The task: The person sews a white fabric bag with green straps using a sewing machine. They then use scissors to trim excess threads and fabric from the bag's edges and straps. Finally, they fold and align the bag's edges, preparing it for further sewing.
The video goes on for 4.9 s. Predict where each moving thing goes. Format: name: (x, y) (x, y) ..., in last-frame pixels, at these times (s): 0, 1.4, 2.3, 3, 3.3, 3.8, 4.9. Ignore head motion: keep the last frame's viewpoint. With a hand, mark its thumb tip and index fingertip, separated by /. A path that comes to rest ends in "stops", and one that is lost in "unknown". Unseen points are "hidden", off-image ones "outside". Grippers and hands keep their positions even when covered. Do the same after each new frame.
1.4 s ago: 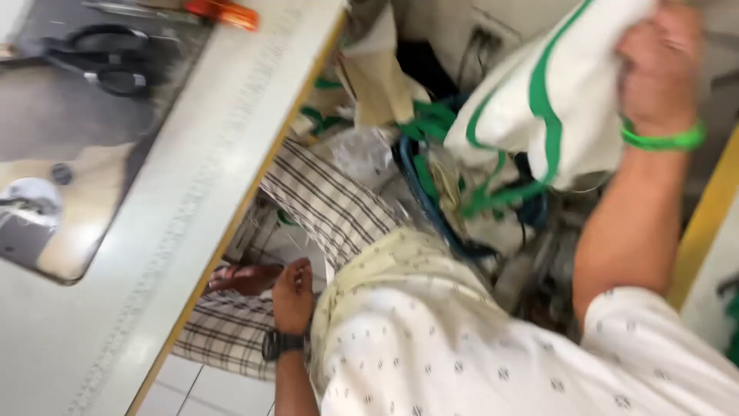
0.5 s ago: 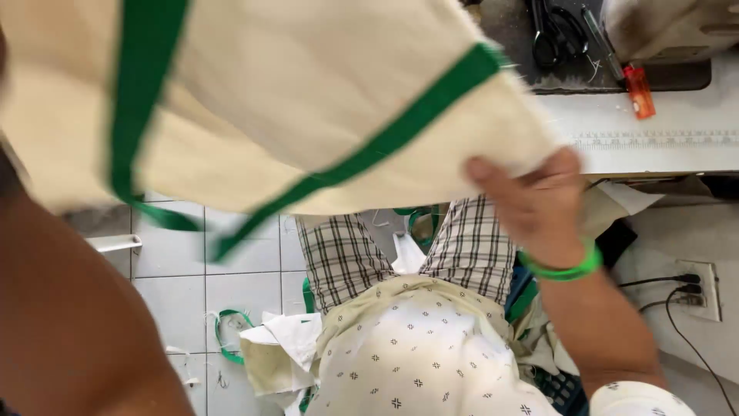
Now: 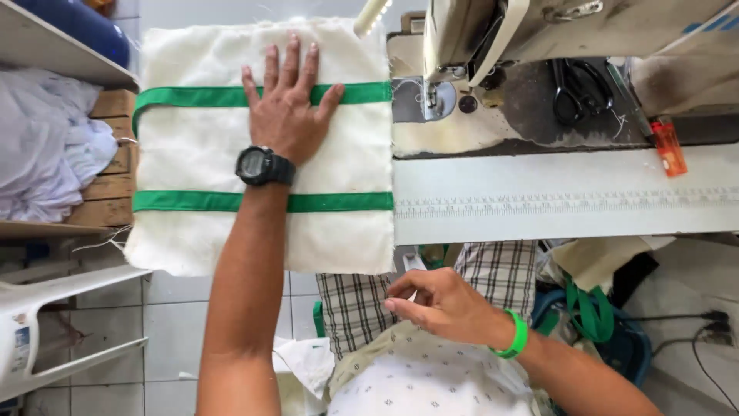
white fabric bag with green straps: (266, 148) (272, 159) (271, 150) (283, 152) (316, 168) (352, 176) (350, 183)
black tailor's scissors: (566, 75) (566, 75) (566, 75) (566, 75) (566, 75) (564, 86) (406, 159)
left hand: (342, 85)/(316, 38) (199, 71)/(175, 25) outside (184, 52)/(195, 38) (296, 118)/(304, 108) (294, 117)/(311, 106) (302, 118)/(329, 107)
right hand: (388, 304)/(389, 301) (373, 196)/(386, 192) (380, 192)/(387, 184) (381, 195)/(389, 187) (433, 231)/(446, 220) (574, 108)/(575, 72) (455, 216)/(453, 182)

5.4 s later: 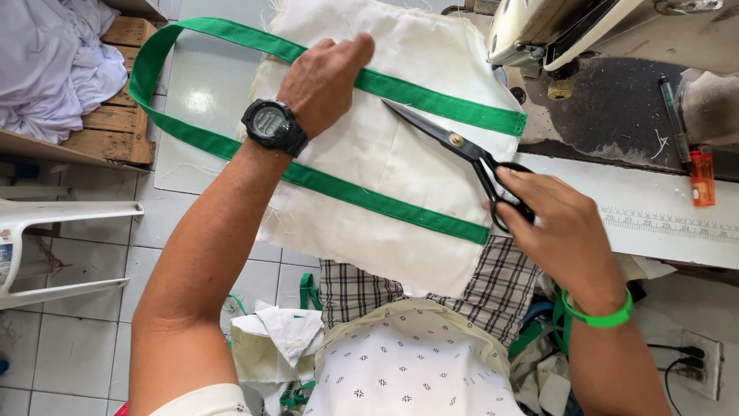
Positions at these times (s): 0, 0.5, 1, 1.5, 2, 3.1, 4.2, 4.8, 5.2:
white fabric bag with green straps: (387, 144) (367, 153) (378, 155) (368, 152) (368, 152) (377, 139) (374, 76) (338, 79) (355, 79)
black tailor's scissors: (457, 141) (497, 192) (427, 211) (406, 192) (409, 168) (404, 161) (467, 216) (436, 202) (441, 207)
left hand: (334, 61)/(361, 58) (244, 118)/(235, 92) (248, 182)/(245, 182) (194, 184)/(188, 168) (124, 200)/(106, 170) (281, 195)/(282, 165) (345, 72)/(332, 48) (175, 168)/(190, 150) unknown
right hand: (498, 211)/(500, 174) (543, 261)/(555, 228) (484, 272)/(491, 236) (462, 249)/(463, 218) (458, 223)/(457, 207) (458, 213)/(457, 200) (513, 290)/(521, 234) (493, 264)/(489, 220) (497, 269)/(490, 228)

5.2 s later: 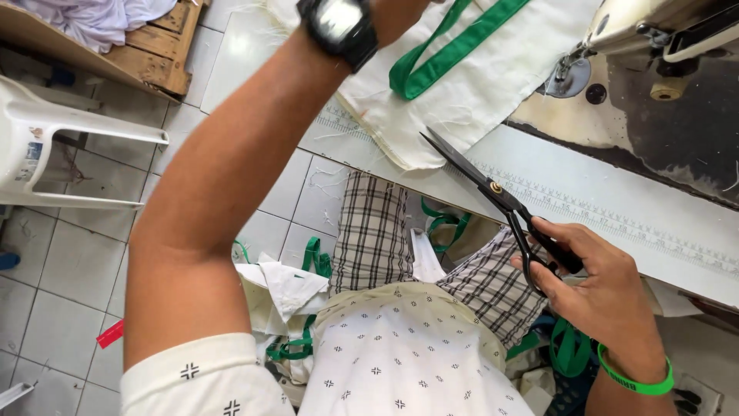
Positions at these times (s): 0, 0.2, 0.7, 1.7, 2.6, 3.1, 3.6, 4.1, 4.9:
white fabric bag with green straps: (438, 32) (441, 36) (441, 36) (442, 51) (437, 38) (438, 34) (437, 38) (433, 44) (441, 37)
black tailor's scissors: (495, 188) (498, 190) (486, 240) (497, 269) (468, 232) (466, 227) (462, 231) (456, 226) (434, 202)
right hand: (534, 266)/(536, 222) (531, 267)/(534, 224) (548, 289)/(528, 269) (549, 336)/(536, 304) (514, 288)/(505, 262) (534, 290)/(502, 258) (499, 293)/(496, 260) (508, 279)/(493, 257) (475, 262)/(473, 236)

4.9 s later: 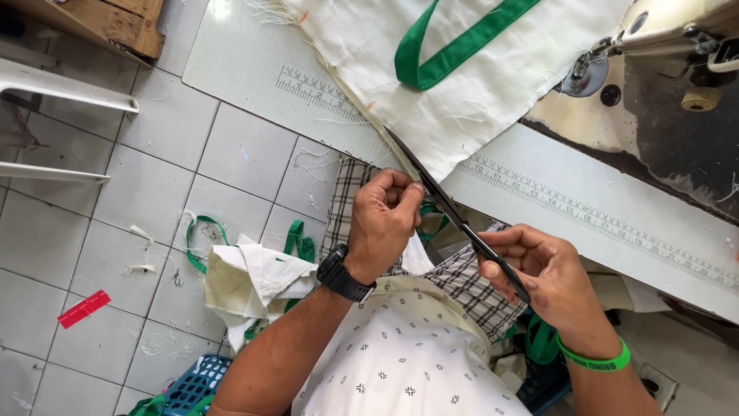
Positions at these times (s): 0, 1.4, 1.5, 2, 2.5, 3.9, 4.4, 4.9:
white fabric bag with green straps: (468, 25) (462, 14) (465, 14) (467, 12) (465, 8) (466, 8) (465, 3) outside
black tailor's scissors: (445, 205) (423, 157) (417, 150) (404, 140) (389, 126) (330, 69) (314, 51) (305, 35)
thin frayed cream fabric strip: (402, 159) (390, 149) (386, 140) (378, 134) (369, 126) (352, 106) (346, 101) (337, 93)
left hand: (417, 184)/(421, 194) (421, 203)/(419, 211) (426, 200)/(418, 213) (425, 200)/(428, 209) (425, 203)/(428, 211) (427, 209)/(430, 218) (426, 212)/(427, 221) (426, 216)/(421, 226)
right hand: (486, 270)/(483, 242) (466, 207)/(462, 193) (459, 199)/(460, 188) (440, 184)/(439, 172) (424, 167)/(426, 158) (358, 109)/(369, 100) (334, 83)/(351, 82) (365, 79)/(350, 66)

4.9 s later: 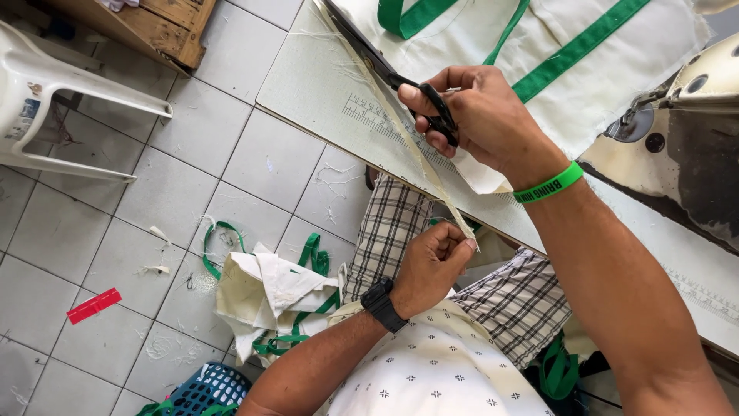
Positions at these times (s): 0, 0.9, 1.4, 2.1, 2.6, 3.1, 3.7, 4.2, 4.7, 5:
white fabric bag with green straps: (529, 49) (534, 42) (532, 38) (529, 34) (529, 31) (530, 32) (529, 31) (533, 43) (542, 42) (499, 41)
black tailor's scissors: (386, 72) (386, 72) (391, 74) (377, 71) (375, 71) (375, 63) (366, 53) (482, 252) (700, 275) (674, 282)
thin frayed cream fabric strip: (396, 122) (384, 104) (380, 102) (378, 100) (377, 97) (368, 96) (350, 91) (232, 123) hidden hidden
left hand: (473, 244)/(468, 254) outside outside/(305, 9) (314, 1)/(287, 11) outside/(278, 16) outside/(293, 13) (309, 2)/(293, 17) (33, 53)/outside (480, 3)/outside outside
right hand: (436, 114)/(423, 102) (416, 100)/(427, 103) (415, 98)/(432, 109) (387, 99)/(407, 106) (383, 98)/(403, 104) (382, 91)/(404, 92) (394, 87)/(405, 80) (539, 310)/(527, 284) (708, 370)/(721, 319) (693, 377)/(700, 337)

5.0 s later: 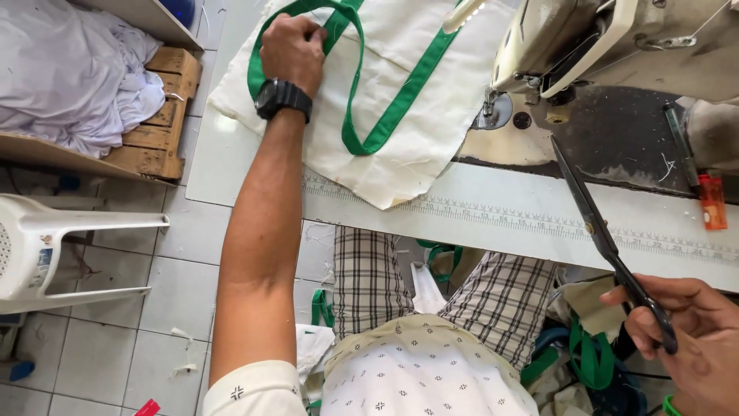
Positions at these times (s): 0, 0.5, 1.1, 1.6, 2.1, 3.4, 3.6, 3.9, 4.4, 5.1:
white fabric bag with green straps: (375, 81) (369, 74) (353, 95) (371, 106) (371, 103) (382, 98) (372, 106) (364, 91) (364, 129) (355, 175)
black tailor's scissors: (596, 229) (594, 210) (579, 148) (631, 212) (566, 244) (520, 247) (528, 245) (609, 253) (479, 315) (437, 352)
left hand: (321, 29)/(319, 33) (175, 24)/(187, 22) (168, 264)/(168, 265) (249, 283)/(242, 267) (293, 288)/(295, 266) (210, 241)/(206, 215) (216, 231)/(209, 220) (388, 199)/(383, 201) (373, 252)/(372, 256) (296, 339)/(301, 341)
right hand: (643, 314)/(640, 273) (632, 289)/(633, 241) (595, 201)/(606, 179) (645, 288)/(665, 239) (594, 320)/(596, 261) (549, 315)/(554, 270) (565, 320)/(564, 266) (623, 356)/(634, 279) (525, 389)/(506, 336) (508, 407)/(474, 370)

